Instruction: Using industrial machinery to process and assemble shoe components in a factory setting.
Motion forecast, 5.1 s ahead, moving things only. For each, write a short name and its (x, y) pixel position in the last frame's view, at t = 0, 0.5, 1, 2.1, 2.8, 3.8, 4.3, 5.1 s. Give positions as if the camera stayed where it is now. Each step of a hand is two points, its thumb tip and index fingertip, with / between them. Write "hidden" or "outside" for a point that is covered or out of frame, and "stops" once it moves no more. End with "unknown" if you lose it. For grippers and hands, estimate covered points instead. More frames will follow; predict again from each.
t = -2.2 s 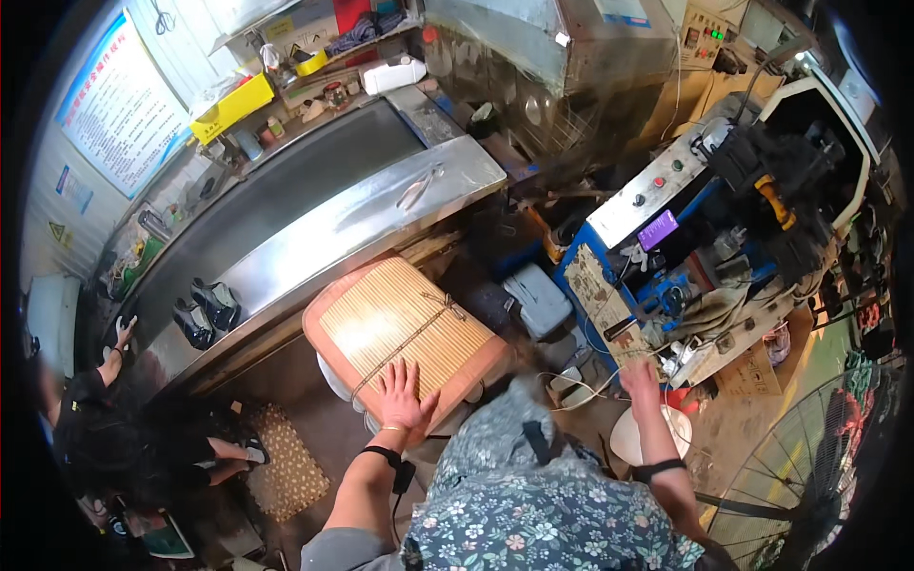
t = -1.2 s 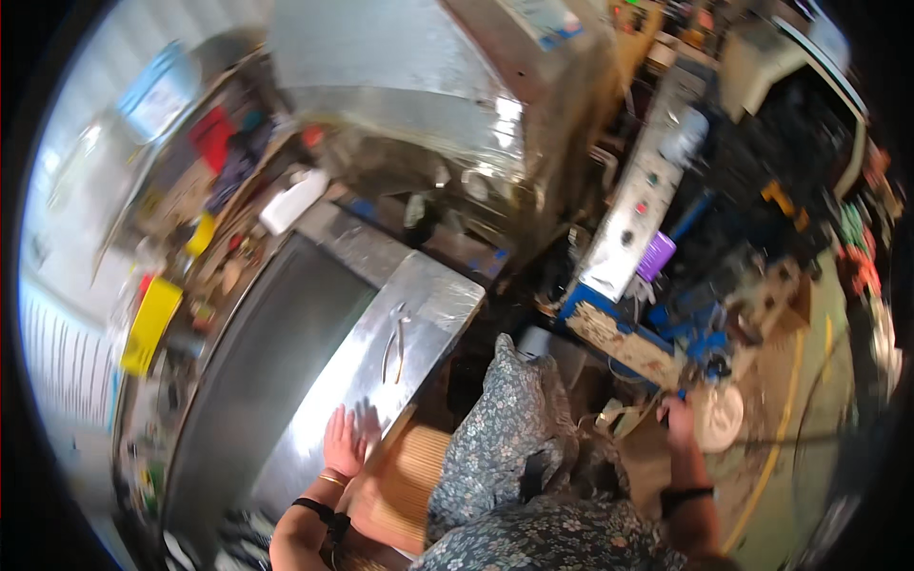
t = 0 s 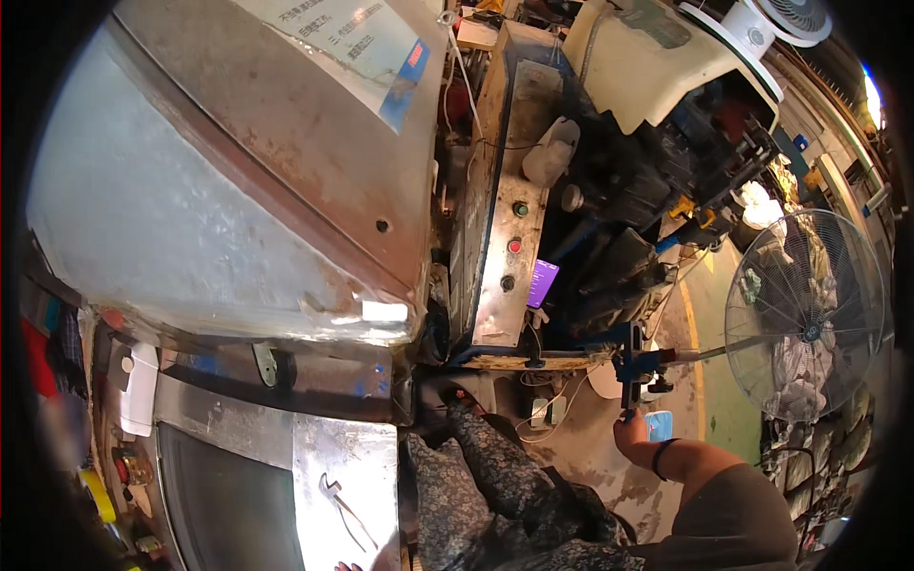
black shoe with white insole: outside outside outside outside (450, 543) (431, 531) (431, 544) (438, 555)
left hand: outside/(354, 567) outside/(357, 566) outside outside/(431, 564) (427, 516)/(418, 499) (422, 518)/(424, 502) (413, 546)/(400, 535) (377, 504)/(391, 500)
right hand: (620, 422)/(626, 414) (625, 363)/(625, 354) (608, 353)/(613, 343) (463, 555)/(455, 536) (450, 525)/(445, 515) (435, 525)/(424, 502) (440, 540)/(439, 509) (417, 505)/(414, 495)

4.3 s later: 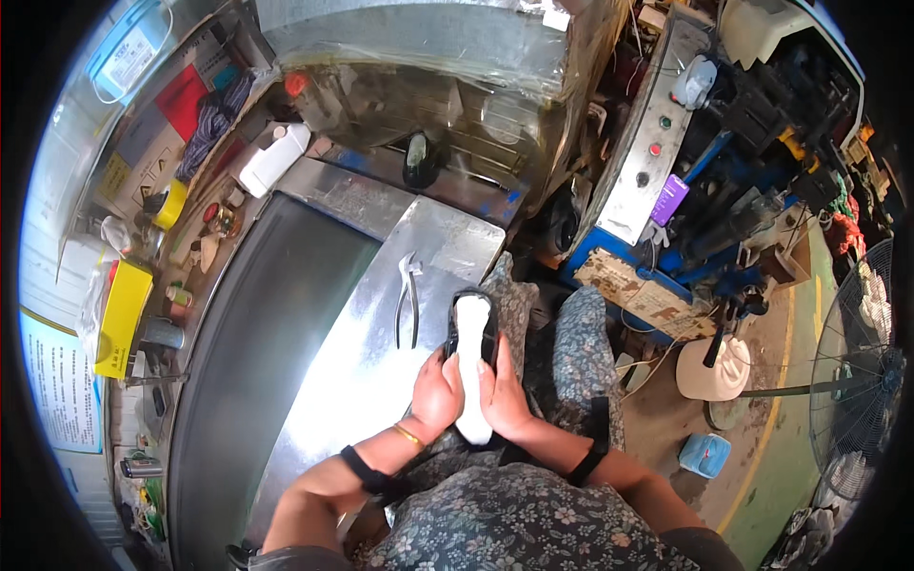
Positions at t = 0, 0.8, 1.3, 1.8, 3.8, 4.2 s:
black shoe with white insole: (473, 364) (469, 383) (711, 279) (813, 220) hidden hidden
left hand: (452, 360)/(444, 352) (447, 297)/(462, 303) (501, 394)/(506, 373) (502, 397)/(505, 386) (372, 414)/(368, 404) (259, 567)/outside
right hand: (483, 368)/(503, 334) (487, 303)/(489, 300) (675, 351)/(696, 301) (784, 218)/(798, 194) unknown

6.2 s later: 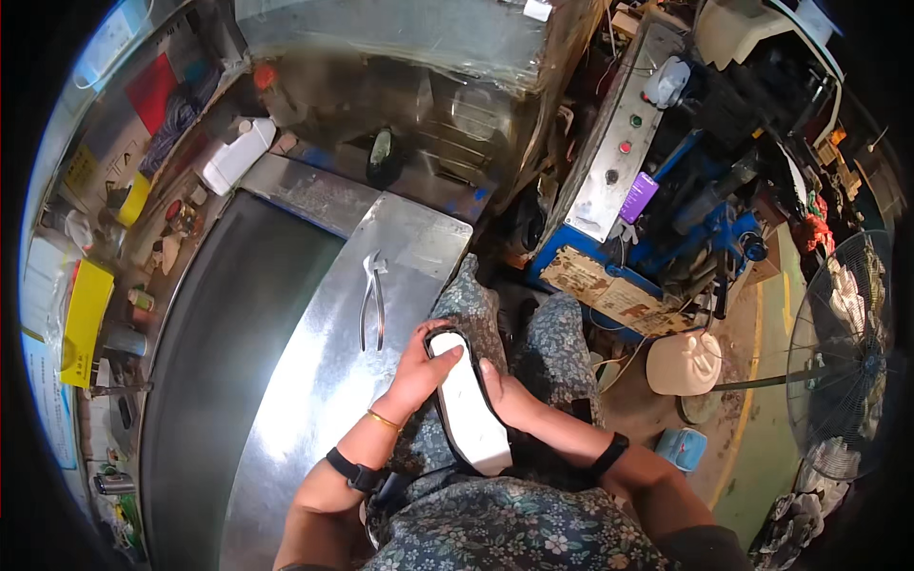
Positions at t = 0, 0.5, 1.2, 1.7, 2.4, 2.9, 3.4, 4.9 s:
black shoe with white insole: hidden hidden (772, 221) (772, 221) (772, 221) (706, 219) (484, 438) (459, 167)
black shoe with white insole: (467, 401) (472, 388) (445, 388) (445, 399) (324, 364) (347, 373) (347, 373) (794, 209)
left hand: (459, 352)/(449, 327) (413, 318)/(440, 308) (384, 336)/(411, 362) (444, 365)/(424, 365) (354, 420)/(321, 380) (460, 390)/(458, 369) (477, 443)/(462, 405) (454, 415)/(453, 399)
right hand: (478, 367)/(470, 386) (480, 377)/(481, 349) (467, 353)/(467, 348) (436, 308)/(427, 308) (732, 213)/(744, 198) (682, 302)/(719, 258) (499, 445)/(478, 400) (765, 229)/(785, 202)

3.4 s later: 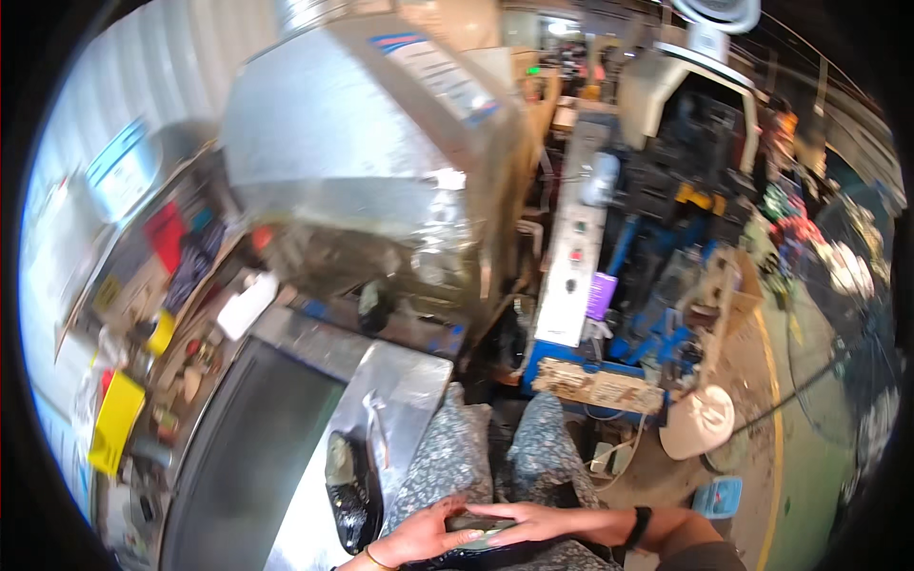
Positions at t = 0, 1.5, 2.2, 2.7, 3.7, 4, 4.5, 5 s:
black shoe with white insole: (478, 528) (434, 310) (434, 310) (434, 310) (434, 310) (435, 305) (415, 313) (402, 306)
black shoe with white insole: (351, 491) (721, 255) (707, 254) (707, 258) (713, 274) stops
left hand: (471, 533)/(457, 505) (453, 514)/(452, 502) (466, 523)/(462, 505) (462, 513)/(461, 504) (404, 443)/(390, 425) (405, 443)/(394, 427) (405, 442)/(395, 426) (363, 490)/(347, 471)
right hand: (489, 531)/(469, 500) (711, 282)/(724, 247) (690, 278)/(700, 250) (687, 280)/(699, 253) (463, 351)/(472, 339) (432, 309)/(450, 295) (406, 327)/(424, 297) (504, 428)/(501, 424)

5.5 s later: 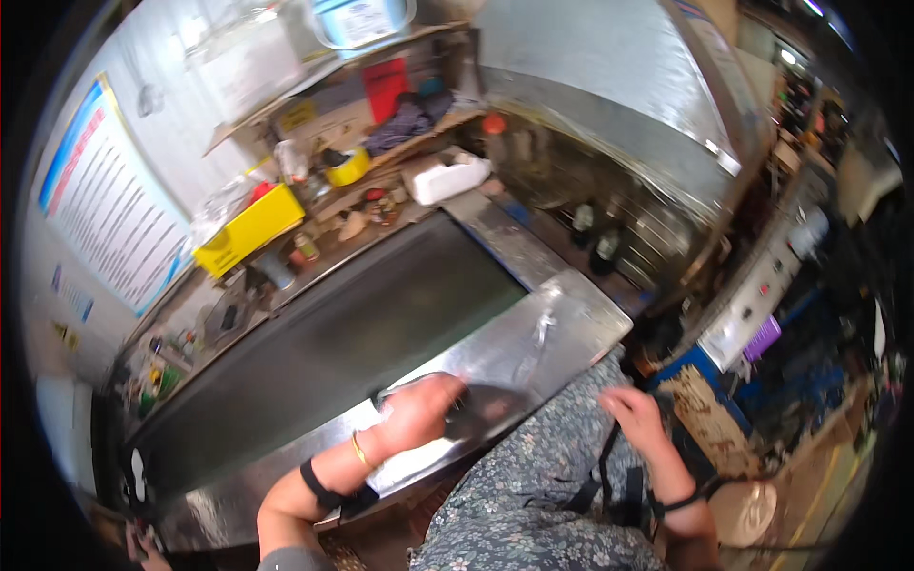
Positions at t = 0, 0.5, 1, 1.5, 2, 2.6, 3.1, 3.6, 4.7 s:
black shoe with white insole: (877, 328) (877, 328) (877, 328) (877, 328) (877, 328) (877, 328) (877, 328) (858, 358) (628, 419)
black shoe with white insole: (421, 411) (599, 444) (606, 444) (573, 460) (578, 456) (562, 435) (544, 404) (454, 380) (500, 351)
left hand: (443, 415)/(462, 388) (604, 367)/(615, 382) (607, 416)/(605, 389) (582, 415)/(582, 395) (586, 412)/(587, 390) (555, 416)/(543, 401) (537, 420)/(520, 405) (479, 455)/(468, 419) (510, 392)/(478, 360)
right hand: (608, 402)/(605, 396) (583, 422)/(599, 398) (601, 419)/(608, 395) (605, 424)/(574, 448) (590, 438)/(596, 431) (581, 419)/(600, 398) (602, 395)/(598, 377) (849, 380)/(866, 348) (676, 442)/(668, 433)

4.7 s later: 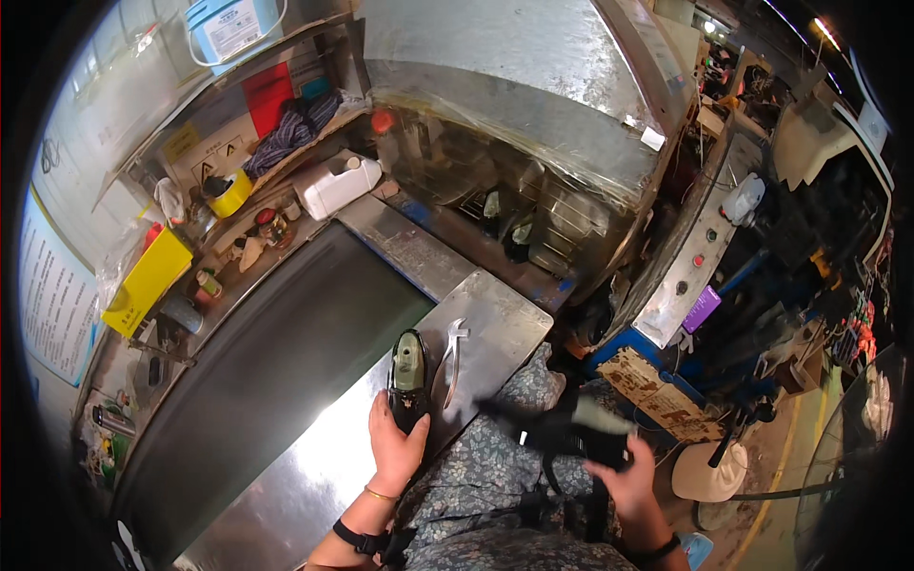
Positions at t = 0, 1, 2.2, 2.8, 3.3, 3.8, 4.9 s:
black shoe with white insole: (564, 431) (564, 261) stops
black shoe with white insole: (408, 380) (811, 327) (818, 296) (828, 302) (828, 302) (829, 292) (833, 295)
left hand: (430, 419)/(390, 390) (488, 472)/(492, 445) (364, 434)/(355, 415) unknown
right hand: (624, 444)/(613, 433) (781, 380)/(812, 344) (792, 316)/(811, 292) (621, 398)/(626, 387) (767, 301)/(772, 299) (813, 294)/(826, 282) (814, 293)/(828, 282)

